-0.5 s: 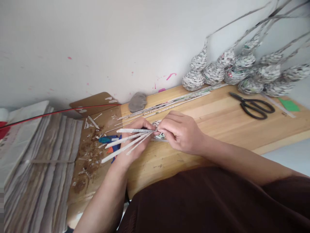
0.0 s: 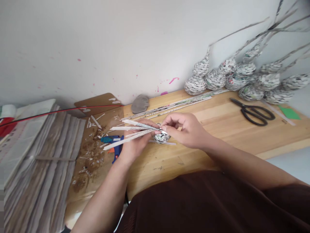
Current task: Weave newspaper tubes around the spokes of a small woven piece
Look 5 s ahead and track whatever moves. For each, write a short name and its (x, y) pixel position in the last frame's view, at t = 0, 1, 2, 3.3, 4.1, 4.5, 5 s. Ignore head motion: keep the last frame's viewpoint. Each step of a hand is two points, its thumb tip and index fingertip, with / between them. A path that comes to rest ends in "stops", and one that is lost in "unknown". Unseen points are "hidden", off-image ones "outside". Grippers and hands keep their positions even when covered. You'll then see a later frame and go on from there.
left hand: (159, 130)/(157, 128) (160, 130)/(158, 126) (158, 129)/(158, 125) (161, 135)/(159, 120) (159, 129)/(160, 124) (157, 127)/(157, 120) (156, 129)/(156, 121)
right hand: (163, 127)/(163, 130) (163, 128)/(167, 131) (166, 127)/(162, 128) (167, 133)/(166, 133) (164, 128)/(166, 127) stops

